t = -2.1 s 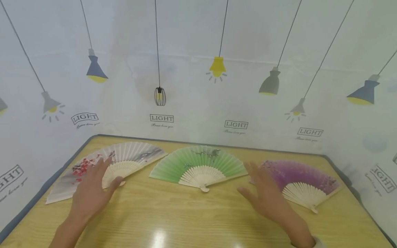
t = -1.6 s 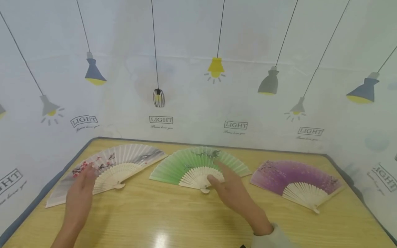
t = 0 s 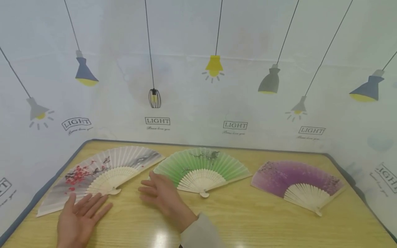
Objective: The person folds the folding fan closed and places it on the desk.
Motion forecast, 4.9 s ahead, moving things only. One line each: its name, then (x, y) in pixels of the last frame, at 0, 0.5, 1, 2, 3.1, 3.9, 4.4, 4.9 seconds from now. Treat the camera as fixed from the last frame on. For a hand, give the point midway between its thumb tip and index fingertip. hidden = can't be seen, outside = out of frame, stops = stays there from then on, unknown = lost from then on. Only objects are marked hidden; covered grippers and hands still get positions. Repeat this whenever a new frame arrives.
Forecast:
white folding fan with red blossoms: (104, 169) (104, 169) (105, 169) (108, 165) (120, 160) (169, 148) (191, 145) (193, 148)
left hand: (88, 191) (86, 190) (89, 189) (101, 193) (99, 181) (145, 165) (163, 161) (165, 162)
right hand: (154, 171) (146, 170) (144, 166) (141, 168) (166, 163) (207, 158) (227, 160) (228, 162)

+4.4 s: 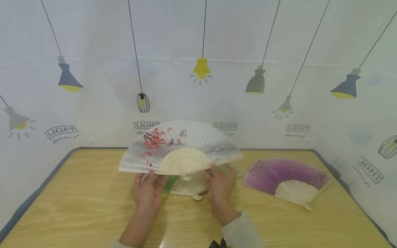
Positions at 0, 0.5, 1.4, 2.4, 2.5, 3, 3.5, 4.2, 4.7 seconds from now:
white folding fan with red blossoms: (182, 148) (184, 150) (184, 153) (183, 155) (183, 155) (183, 158) (183, 158) (183, 162) (183, 162)
left hand: (153, 166) (156, 166) (157, 164) (159, 163) (159, 163) (159, 164) (160, 164) stops

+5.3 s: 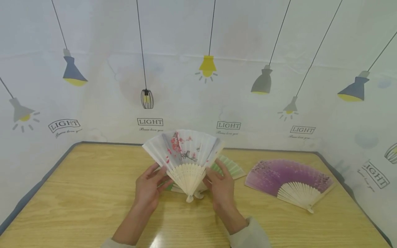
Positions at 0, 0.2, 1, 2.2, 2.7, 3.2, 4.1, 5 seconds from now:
white folding fan with red blossoms: (185, 162) (186, 163) (186, 166) (187, 169) (185, 171) (185, 172) (183, 174) (184, 175)
left hand: (167, 162) (167, 162) (172, 164) (174, 165) (174, 166) stops
right hand: (212, 161) (212, 161) (209, 162) (205, 163) (202, 165) (201, 165) (198, 166) (197, 167)

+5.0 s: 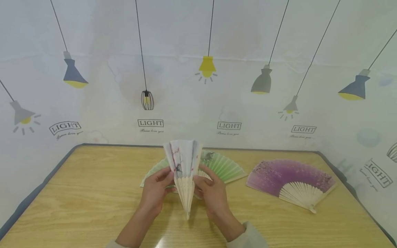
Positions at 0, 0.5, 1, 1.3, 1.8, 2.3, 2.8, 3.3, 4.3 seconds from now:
white folding fan with red blossoms: (184, 176) (184, 177) (184, 179) (184, 179) (183, 180) (183, 181) stops
right hand: (198, 168) (197, 168) (195, 169) (194, 169) (192, 171) (191, 172) (189, 173) (188, 173) (186, 176)

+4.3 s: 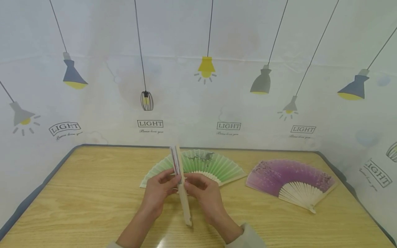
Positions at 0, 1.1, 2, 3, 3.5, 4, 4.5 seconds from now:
white folding fan with red blossoms: (181, 184) (156, 188) (128, 193) (127, 197) stops
left hand: (181, 170) (158, 173) (131, 179) (130, 184) (129, 181) (131, 172) (167, 177)
right hand: (186, 176) (164, 177) (137, 184) (137, 190) (137, 190) (151, 181) (194, 176)

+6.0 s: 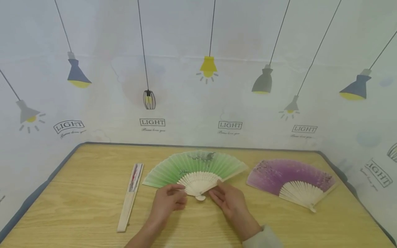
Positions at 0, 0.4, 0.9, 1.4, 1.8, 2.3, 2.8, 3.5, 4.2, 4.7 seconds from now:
green folding fan: (197, 172) (199, 168) (196, 162) (196, 156) (197, 156) (197, 155) (196, 156) (196, 157) stops
left hand: (186, 186) (190, 187) (183, 180) (181, 175) (182, 172) stops

